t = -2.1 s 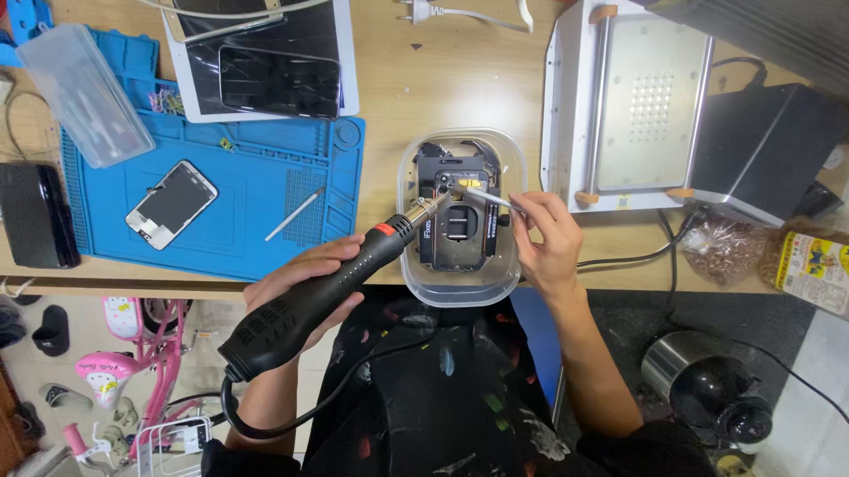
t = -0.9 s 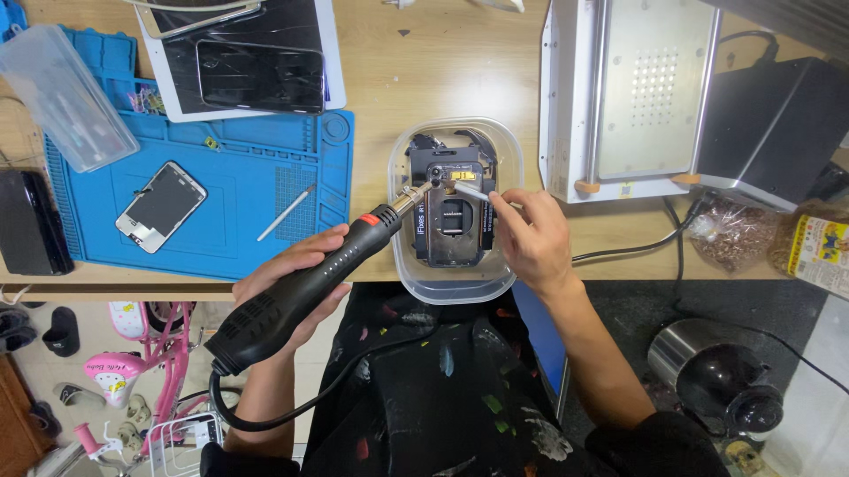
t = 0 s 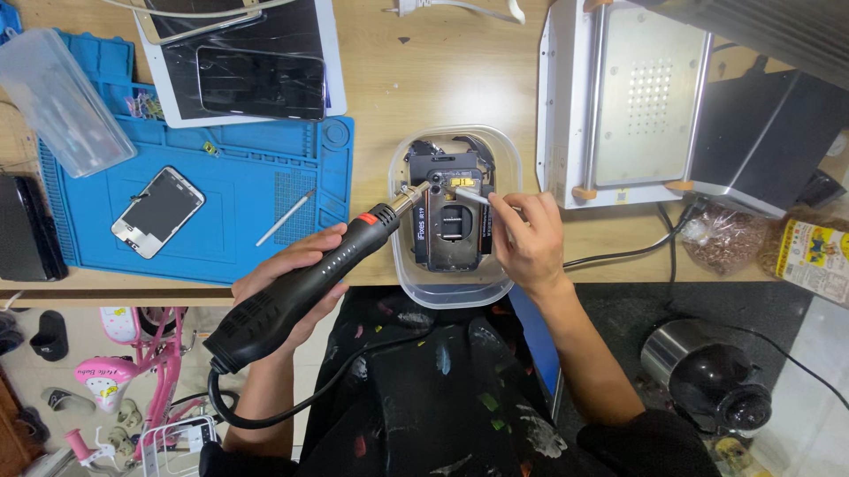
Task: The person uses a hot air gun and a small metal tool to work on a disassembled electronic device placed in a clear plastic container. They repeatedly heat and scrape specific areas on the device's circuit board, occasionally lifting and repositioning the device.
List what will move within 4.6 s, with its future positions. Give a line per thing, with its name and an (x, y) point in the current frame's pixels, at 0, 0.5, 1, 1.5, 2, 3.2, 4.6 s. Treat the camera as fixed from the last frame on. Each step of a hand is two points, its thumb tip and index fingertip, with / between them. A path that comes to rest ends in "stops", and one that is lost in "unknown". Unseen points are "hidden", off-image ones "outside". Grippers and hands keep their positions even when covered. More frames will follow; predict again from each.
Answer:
silver metal scraping knife: (478, 197) (477, 192) (484, 206) (468, 228) (472, 200) (461, 202) (464, 200)
right hand: (496, 211)/(491, 193) (493, 206)/(489, 184) (502, 217)/(503, 201) (483, 242)/(483, 227) (490, 217)/(485, 200) (474, 219)/(471, 200) (487, 224)/(471, 200)

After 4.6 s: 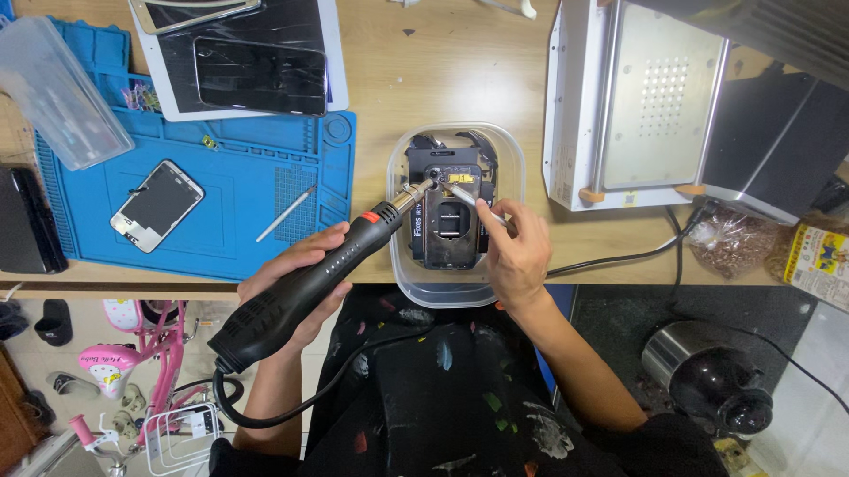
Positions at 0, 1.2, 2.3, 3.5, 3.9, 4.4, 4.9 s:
black hot air gun: (310, 284) (302, 281) (297, 281) (287, 288) (287, 286) (284, 286) (281, 290)
silver metal scraping knife: (471, 200) (462, 197) (456, 196) (447, 192) (442, 195) stops
left hand: (350, 280)/(325, 252) (338, 278)/(314, 249) (332, 276)/(305, 249) (325, 281)/(297, 255) (325, 274)/(298, 251) (324, 278)/(294, 254) (322, 281)/(291, 256)
right hand: (493, 225)/(478, 201) (479, 213)/(466, 194) (477, 217)/(459, 188) (467, 210)/(455, 192) (465, 215)/(446, 194) stops

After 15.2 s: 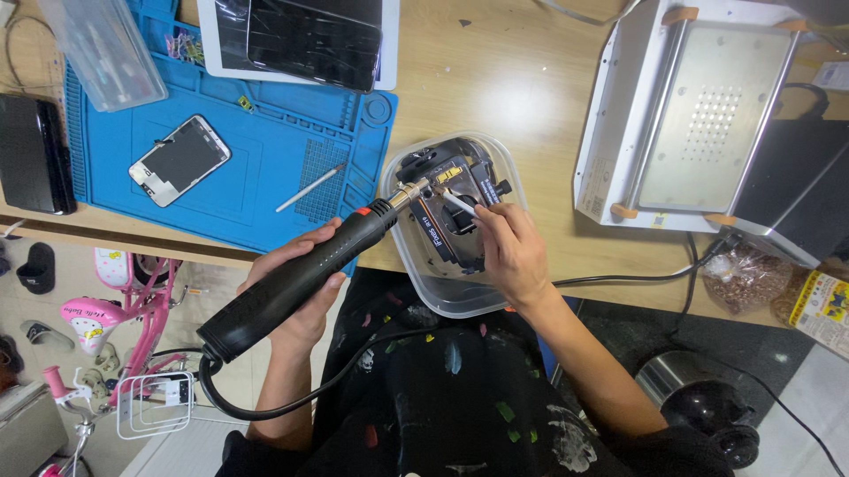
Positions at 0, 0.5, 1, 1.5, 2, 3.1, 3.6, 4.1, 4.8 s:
right hand: (480, 222)/(478, 207) (475, 224)/(475, 209) (475, 231)/(475, 221) (474, 233)/(473, 223) (475, 230)/(472, 219) (473, 229)/(471, 217) (473, 231)/(471, 219) (472, 227)/(470, 214) (481, 229)/(468, 209)

